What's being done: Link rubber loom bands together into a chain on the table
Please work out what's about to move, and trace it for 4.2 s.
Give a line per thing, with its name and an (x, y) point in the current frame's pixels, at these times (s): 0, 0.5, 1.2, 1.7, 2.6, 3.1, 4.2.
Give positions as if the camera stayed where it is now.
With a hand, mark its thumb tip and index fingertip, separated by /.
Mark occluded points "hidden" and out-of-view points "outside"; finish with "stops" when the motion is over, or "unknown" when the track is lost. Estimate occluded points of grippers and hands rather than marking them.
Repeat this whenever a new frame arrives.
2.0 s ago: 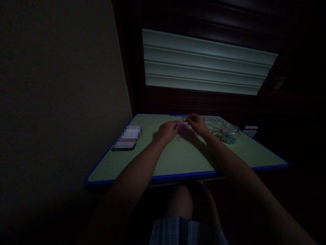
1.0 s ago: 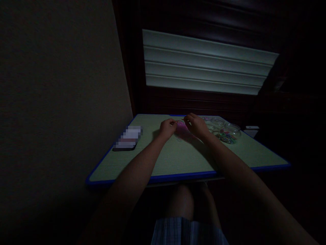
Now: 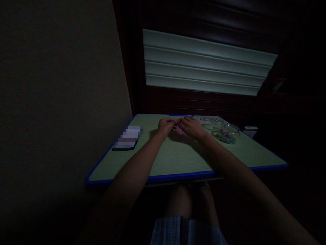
dark elastic band: (177, 123) (188, 117) (181, 124) (181, 119) (181, 123) (181, 122) (184, 124)
left hand: (177, 121)/(177, 122) (178, 123)/(177, 124) (178, 124)/(178, 125) (180, 124)/(179, 125) (179, 123)/(178, 125) (179, 124)/(178, 127) (178, 129)/(178, 129)
right hand: (181, 128)/(177, 124) (188, 117)/(186, 114) (180, 124)/(181, 127) (184, 119)/(184, 121) (182, 123)/(182, 125) (181, 121)/(181, 121) (184, 122)/(183, 123)

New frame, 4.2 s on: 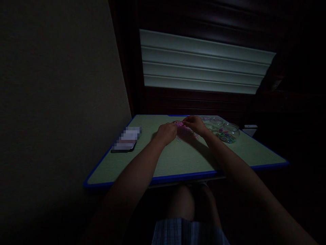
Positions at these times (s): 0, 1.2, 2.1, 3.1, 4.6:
right hand: (183, 122)/(183, 123) (232, 111)/(230, 116) (210, 114)/(209, 116) (192, 124)/(189, 123) (193, 133)/(194, 133)

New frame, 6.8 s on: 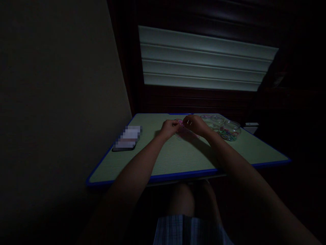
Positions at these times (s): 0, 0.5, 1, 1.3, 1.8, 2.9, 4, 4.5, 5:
left hand: (182, 124)/(182, 126) (179, 125)/(180, 126) (179, 124)/(180, 126) (179, 124)/(180, 126) (179, 124)/(180, 125) (182, 122)/(180, 124) (180, 124)/(180, 124) (180, 123)/(180, 124) (178, 117)/(180, 122)
right hand: (185, 124)/(183, 124) (186, 127)/(184, 127) (182, 131)/(183, 131) (182, 131)/(183, 131) (185, 125)/(185, 125) (185, 121)/(184, 121) (180, 122)/(182, 124) (182, 122)/(181, 122) (183, 120)/(181, 120)

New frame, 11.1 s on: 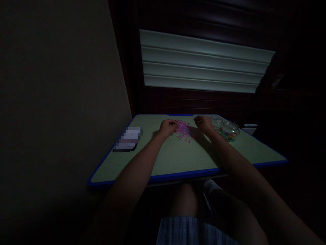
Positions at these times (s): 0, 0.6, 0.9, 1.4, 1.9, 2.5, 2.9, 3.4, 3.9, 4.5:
right hand: (196, 122)/(194, 120) (191, 124)/(188, 123) (186, 124)/(187, 124) (190, 125)/(189, 125) (184, 120)/(182, 120) (178, 122)/(178, 123) (177, 123)/(177, 123) (177, 123)/(177, 123) (178, 123)/(178, 123) (181, 118)/(180, 123)

